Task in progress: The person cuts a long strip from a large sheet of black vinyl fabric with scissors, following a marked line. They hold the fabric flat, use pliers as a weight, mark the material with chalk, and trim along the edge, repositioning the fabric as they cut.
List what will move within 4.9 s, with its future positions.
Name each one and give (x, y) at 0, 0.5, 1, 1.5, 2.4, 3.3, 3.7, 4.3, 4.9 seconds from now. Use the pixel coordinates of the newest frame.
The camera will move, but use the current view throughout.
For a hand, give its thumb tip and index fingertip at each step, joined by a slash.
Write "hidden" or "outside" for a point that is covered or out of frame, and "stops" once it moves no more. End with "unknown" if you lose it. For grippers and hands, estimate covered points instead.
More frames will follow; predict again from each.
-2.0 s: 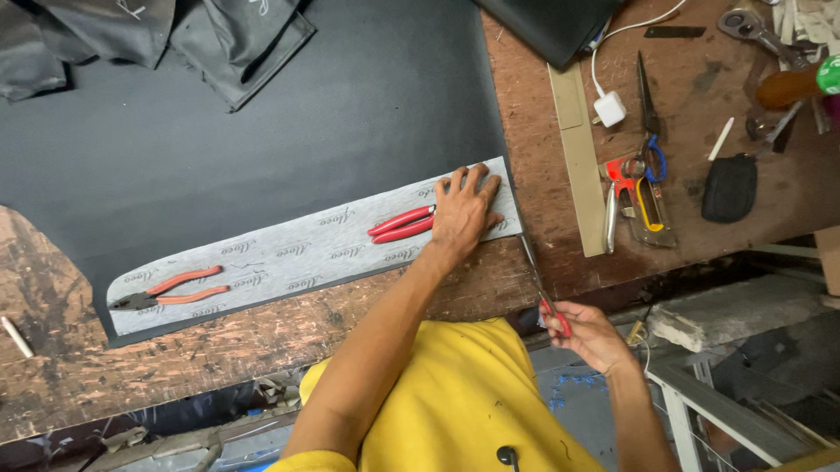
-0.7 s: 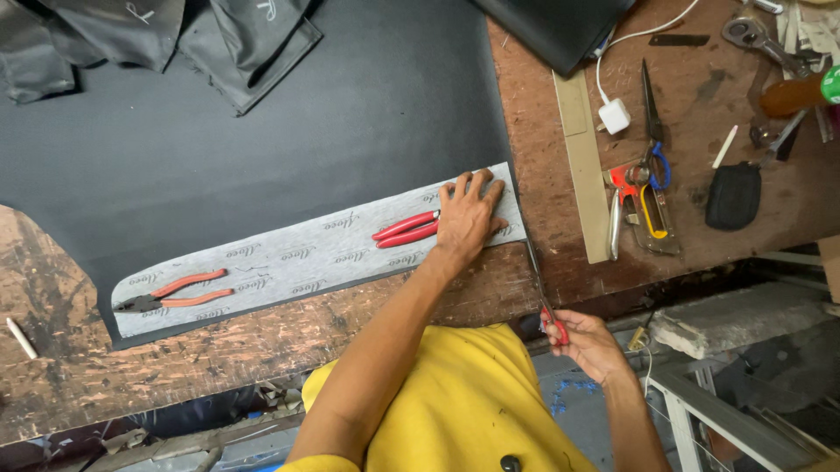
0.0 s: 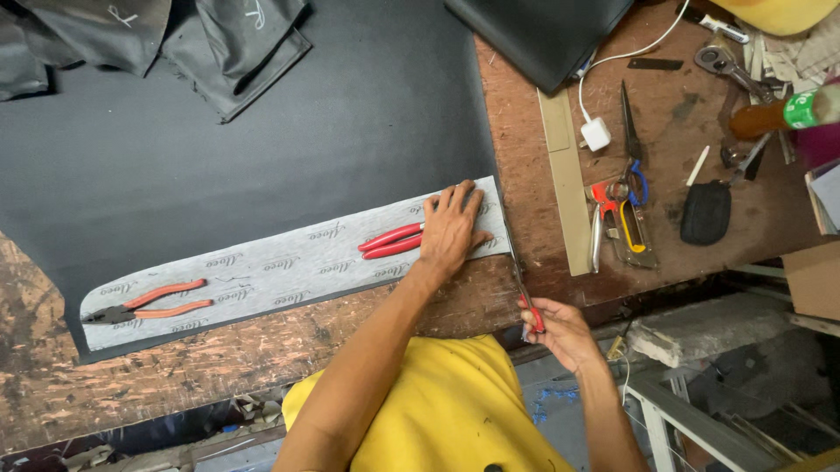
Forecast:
red-handled scissors: (521, 285) (519, 274) (520, 270) (519, 262) (517, 258) (577, 257) (588, 200) (603, 224) (591, 227)
left hand: (489, 237)/(480, 192) (491, 236)/(478, 187) (490, 237)/(478, 189) (490, 237)/(477, 188) (490, 237)/(478, 186) (481, 223)/(478, 191) (467, 248)/(474, 210) (517, 266)/(521, 261) (518, 248)/(520, 248)
right hand: (532, 313)/(522, 304) (531, 305)/(522, 296) (533, 300)/(523, 292) (529, 292)/(521, 285) (528, 285)/(519, 277) (598, 290)/(592, 277) (621, 220)/(607, 207) (647, 223)/(620, 220) (630, 225)/(607, 221)

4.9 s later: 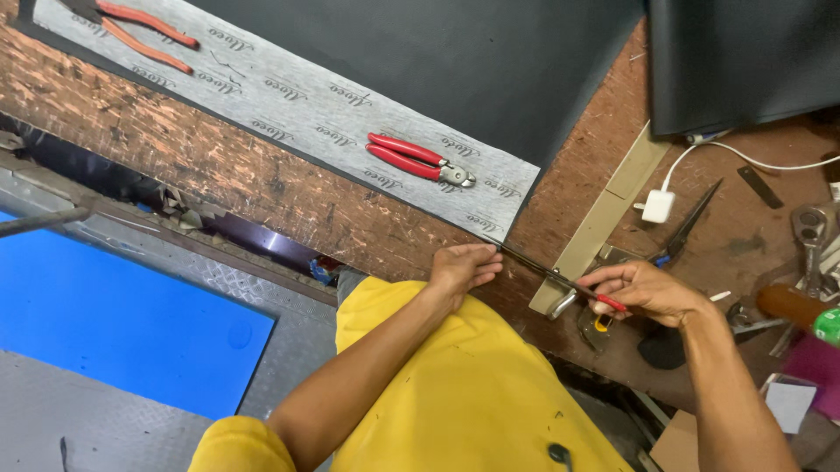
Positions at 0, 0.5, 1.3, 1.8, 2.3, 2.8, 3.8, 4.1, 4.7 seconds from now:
red-handled scissors: (564, 279) (563, 282) (562, 282) (561, 280) (563, 279) (556, 277) (537, 266) (532, 260) (516, 249)
thin black vinyl offcut strip: hidden hidden hidden hidden (491, 246) (489, 246) (484, 244) (481, 242) (472, 242)
right hand: (597, 303)/(581, 285) (595, 303)/(579, 285) (596, 305)/(580, 286) (597, 302)/(582, 284) (597, 302)/(583, 284) (587, 303)/(574, 282) (569, 290)/(555, 267) (562, 283)/(547, 263) (548, 269)/(532, 251)

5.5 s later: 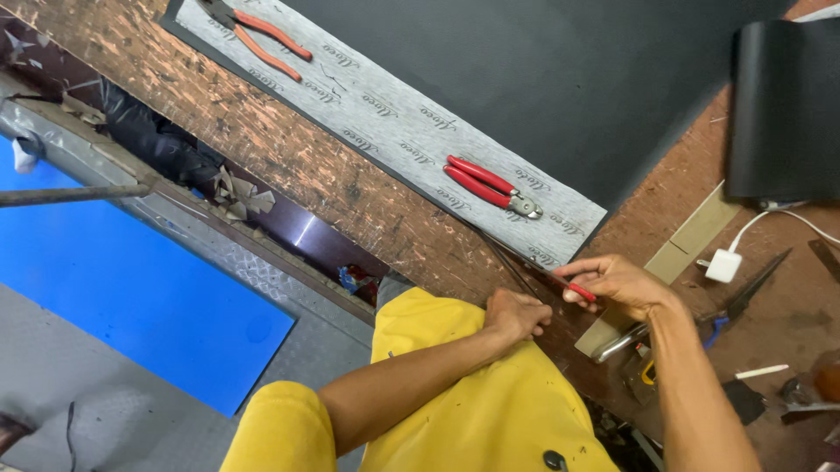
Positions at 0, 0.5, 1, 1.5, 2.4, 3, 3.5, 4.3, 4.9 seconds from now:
red-handled scissors: (539, 269) (519, 254) (514, 252) (517, 251) (481, 225) (446, 202) (424, 187) (398, 168) (409, 171)
thin black vinyl offcut strip: (513, 273) (505, 268) (481, 245) (464, 224) (444, 219) (429, 214) (417, 210) (397, 195) (378, 173)
left hand: (549, 312)/(547, 314) (549, 320)/(545, 328) (474, 255)/(476, 254) (455, 216)/(460, 218) (453, 229)/(458, 234) (453, 241)/(458, 248) (454, 249)/(457, 255) (372, 188)/(376, 190) (346, 142)/(353, 140)
right hand: (572, 290)/(557, 274) (553, 274)/(538, 261) (550, 274)/(535, 260) (548, 274)/(534, 258) (508, 251)/(499, 235) (474, 223)/(467, 211) (445, 207)/(442, 196) (422, 189)/(419, 179) (425, 187)/(423, 177)

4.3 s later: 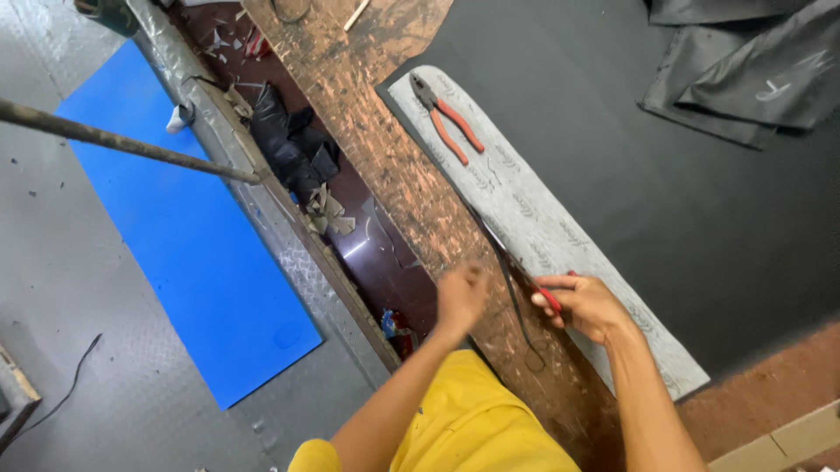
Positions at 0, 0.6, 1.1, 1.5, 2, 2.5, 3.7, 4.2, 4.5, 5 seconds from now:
red-handled scissors: (520, 269) (527, 274) (512, 252) (491, 229) (471, 196) (451, 169) (411, 91) (644, 288) (656, 401) (647, 466)
thin black vinyl offcut strip: (511, 291) (506, 269) (500, 266) (498, 267) (491, 262) (478, 244) (485, 244) (250, 227) hidden hidden
left hand: (487, 274)/(487, 276) (481, 229)/(486, 228) (480, 237)/(485, 234) (481, 243)/(488, 241) (482, 245)/(487, 246) (481, 246)/(487, 250) (466, 257)/(472, 259) (249, 279)/(231, 253) (396, 253)/(398, 232) (604, 356)/(635, 357)
right hand: (539, 297)/(534, 284) (541, 296)/(537, 283) (524, 274)/(521, 262) (506, 249)/(504, 240) (485, 217)/(484, 210) (466, 190)/(465, 184) (428, 122)/(430, 112) (635, 345)/(621, 315) (647, 453)/(637, 423) outside

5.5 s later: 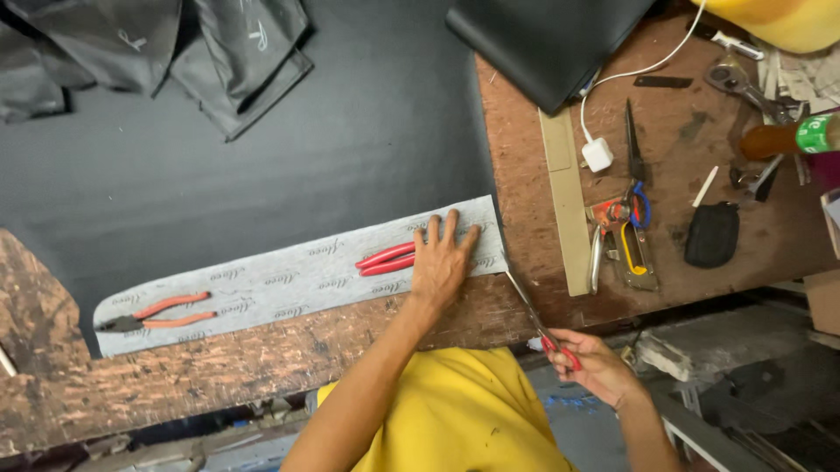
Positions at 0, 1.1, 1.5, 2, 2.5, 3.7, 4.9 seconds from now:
red-handled scissors: (539, 324) (578, 193) (577, 178) (578, 173) (575, 172) (531, 182) (497, 196)
right hand: (559, 354)/(543, 335) (620, 202)/(596, 189) (621, 184)/(598, 174) (620, 177)/(598, 168) (613, 173)/(594, 166) (578, 183)/(555, 174) (538, 200)/(516, 188)

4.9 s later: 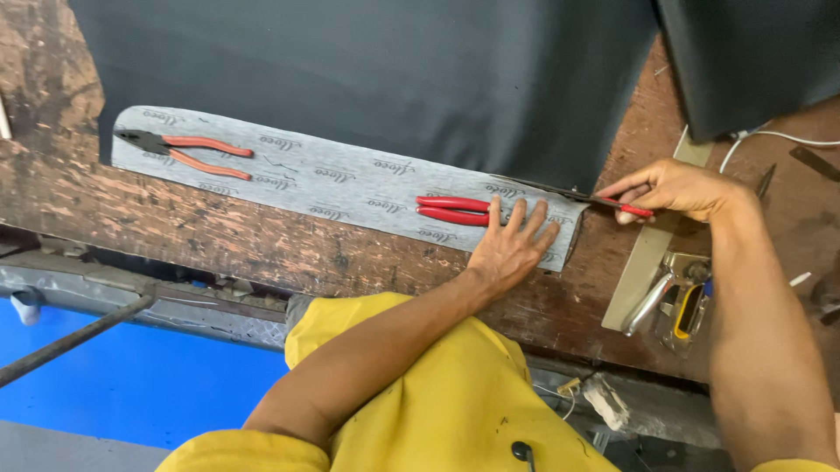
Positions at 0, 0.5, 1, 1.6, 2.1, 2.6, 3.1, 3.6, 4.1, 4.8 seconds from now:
red-handled scissors: (579, 197) (559, 192) (541, 185) (509, 177) (488, 172) (460, 164) (434, 158) (412, 152) (390, 147) (358, 139)
left hand: (529, 251)/(554, 219) (530, 252)/(553, 221) (536, 250)/(552, 221) (538, 253)/(554, 222) (539, 253)/(554, 222) (542, 249)/(552, 222) (543, 248)/(552, 224) (547, 248)/(554, 220) (547, 254)/(557, 217) (549, 265)/(557, 225)
right hand: (622, 222)/(601, 199) (600, 215)/(580, 193) (580, 204)/(561, 186) (548, 195)/(533, 179) (526, 187)/(513, 173) (499, 178)/(486, 167) (473, 170)/(460, 159) (446, 163)/(435, 152) (423, 161)/(412, 149) (390, 152)/(382, 140)

